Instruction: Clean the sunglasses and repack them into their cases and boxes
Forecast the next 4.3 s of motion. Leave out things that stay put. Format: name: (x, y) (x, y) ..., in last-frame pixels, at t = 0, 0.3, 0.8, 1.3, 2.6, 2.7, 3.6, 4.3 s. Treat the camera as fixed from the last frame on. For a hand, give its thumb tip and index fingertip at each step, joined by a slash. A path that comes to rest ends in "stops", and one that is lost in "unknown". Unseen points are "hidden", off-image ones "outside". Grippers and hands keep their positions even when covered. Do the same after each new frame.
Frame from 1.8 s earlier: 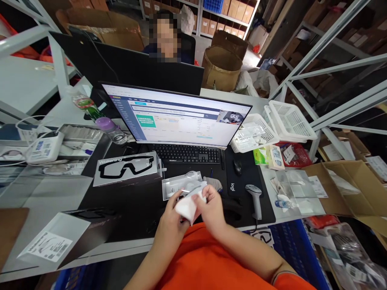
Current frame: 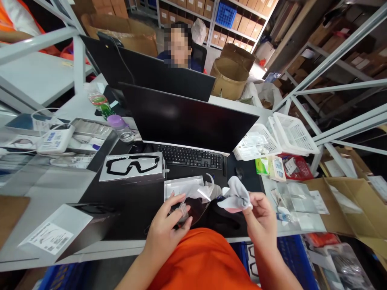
clear-framed sunglasses: (196, 203) (191, 207) (188, 209) (194, 208) (186, 189) (193, 189) (201, 210) (199, 210)
white cleaning cloth: (235, 197) (205, 195) (193, 196) (226, 193) (236, 179) stops
left hand: (185, 215)/(189, 210) (186, 215)/(189, 214) (183, 210)/(189, 207) (186, 219)/(188, 215) (182, 191)/(177, 193) (186, 189)/(182, 192) (187, 198)/(185, 199) (188, 210)/(186, 212)
right hand: (244, 202)/(245, 202) (208, 217)/(193, 200) (202, 213)/(188, 194) (230, 187)/(229, 183) (239, 189)/(235, 177) (223, 199)/(216, 188) (227, 208)/(219, 203) (218, 201)/(215, 203)

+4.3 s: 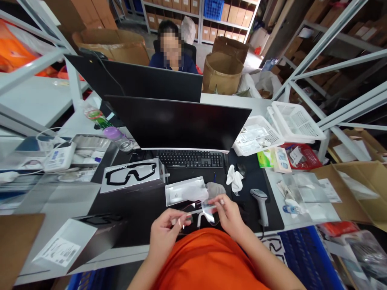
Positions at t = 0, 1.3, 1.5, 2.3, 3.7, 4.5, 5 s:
clear-framed sunglasses: (197, 213) (231, 206) (229, 206) (219, 202) (210, 208) (206, 203) (219, 176)
wide translucent white sleeve: (197, 193) (201, 192) (201, 193) (160, 192) (162, 203) (157, 207) (157, 207)
left hand: (185, 214)/(184, 216) (195, 194)/(192, 193) (197, 195)/(195, 194) (160, 200)/(160, 200) (174, 217)/(174, 212) (184, 200)/(187, 210) (188, 188)/(184, 186)
right hand: (215, 203)/(214, 204) (249, 209)/(248, 208) (247, 208)/(245, 207) (239, 199)/(236, 199) (228, 200)/(226, 205) (220, 199)/(217, 204) (238, 189)/(236, 192)

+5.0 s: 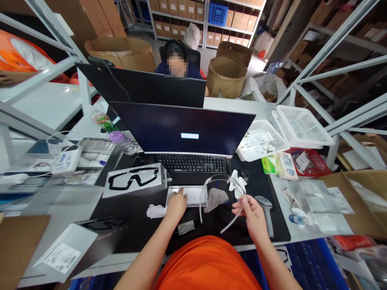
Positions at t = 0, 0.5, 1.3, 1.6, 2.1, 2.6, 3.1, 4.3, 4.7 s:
clear-framed sunglasses: (221, 184) (220, 195) (237, 178) (234, 181) (214, 186) (208, 203) (206, 208) (195, 215) (200, 220)
narrow translucent white sleeve: (190, 197) (193, 197) (194, 209) (195, 216) (189, 229) (185, 224) (187, 236) (179, 249) (180, 245)
left hand: (190, 194)/(186, 192) (192, 192)/(188, 189) (196, 210)/(191, 198) (196, 215)/(196, 211) (189, 212)/(192, 212) (187, 214)/(186, 218) (183, 213)/(187, 218) (181, 239)/(185, 223) (174, 239)/(178, 244)
right hand: (242, 198)/(239, 201) (239, 208)/(236, 210) (257, 202)/(252, 203) (255, 204)/(250, 205) (237, 206)/(235, 208) (228, 214)/(232, 216) (225, 208)/(226, 210) unknown

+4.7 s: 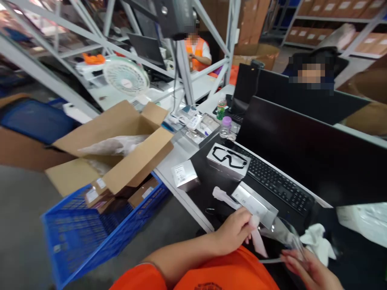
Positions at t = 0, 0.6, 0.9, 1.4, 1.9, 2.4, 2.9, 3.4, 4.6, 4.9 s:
clear-framed sunglasses: (282, 235) (289, 240) (285, 241) (271, 230) (269, 235) (268, 231) (266, 231) (266, 232) (283, 235) (288, 252)
wide translucent white sleeve: (224, 197) (224, 197) (223, 192) (239, 203) (243, 209) (243, 205) (244, 203) (234, 205) (266, 222) (268, 236)
narrow translucent white sleeve: (257, 236) (279, 232) (277, 232) (264, 223) hidden hidden hidden hidden hidden hidden
left hand: (256, 226)/(254, 233) (241, 211)/(237, 215) (240, 203)/(237, 202) (239, 207)/(237, 209) (243, 211)/(240, 217) (249, 217)/(246, 223) (248, 215)/(245, 221) (254, 225)/(253, 226) (286, 232)/(281, 229) (298, 256)/(296, 258)
right hand: (284, 258)/(281, 256) (319, 263)/(314, 257) (314, 264)/(306, 255) (296, 253)/(285, 244) (294, 257)/(286, 251) (286, 249)/(279, 244) (285, 251)/(276, 239) (282, 242)/(271, 238) (290, 245)/(280, 241) (282, 250)/(275, 243)

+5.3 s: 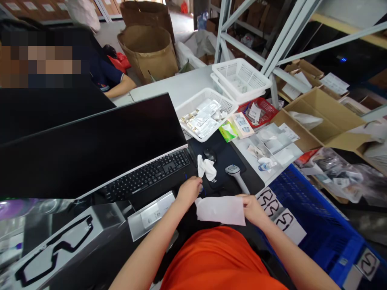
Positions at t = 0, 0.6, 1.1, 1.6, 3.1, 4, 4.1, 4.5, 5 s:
clear-framed sunglasses: (223, 211) (225, 197) (197, 215) (196, 219) (176, 236) hidden hidden hidden hidden
wide translucent white sleeve: (221, 210) (224, 196) (194, 214) (194, 218) (176, 235) (180, 231) hidden hidden hidden
grey pouch with blue drawstring: (197, 192) (176, 193) (168, 227) (166, 225) (161, 225) (168, 227) (166, 240) (174, 227) (167, 234)
left hand: (200, 185)/(199, 183) (160, 213)/(169, 208) (157, 262)/(159, 249) (150, 255)/(158, 241) (160, 249)/(158, 227) (174, 256)/(177, 227) (177, 261)/(181, 232) (169, 265)/(161, 251) (171, 266)/(173, 263)
right hand: (230, 208)/(228, 207) (232, 201)/(231, 197) (203, 218)/(204, 214) (203, 228)/(202, 221) (192, 229)/(178, 233) (189, 233)/(176, 227) (186, 239)/(169, 228) (185, 230)/(181, 237) (181, 238)/(176, 246)

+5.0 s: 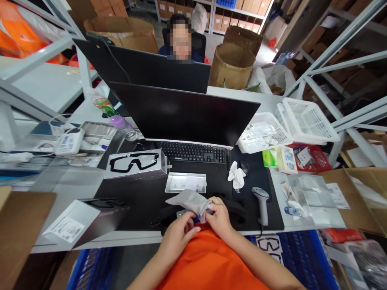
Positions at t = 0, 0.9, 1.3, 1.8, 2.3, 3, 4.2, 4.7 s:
grey pouch with blue drawstring: (191, 203) (194, 205) (197, 202) (198, 201) (166, 222) (168, 219) hidden hidden
black zippered glasses case: (174, 216) (174, 216) (174, 216) (177, 211) (162, 220) (160, 225) (158, 230) (162, 225)
left hand: (196, 225)/(196, 225) (158, 223)/(156, 234) (182, 203)/(184, 206) (178, 216)/(178, 212) (164, 234)/(172, 220) (163, 233)/(163, 218) (164, 220)/(166, 224) (167, 223)/(160, 234)
right hand: (206, 212)/(201, 215) (232, 201)/(229, 200) (212, 201)/(218, 181) (200, 200)/(198, 185) (175, 227)/(167, 214) (169, 225)/(168, 218) (167, 240)/(157, 207) (162, 238)/(158, 218)

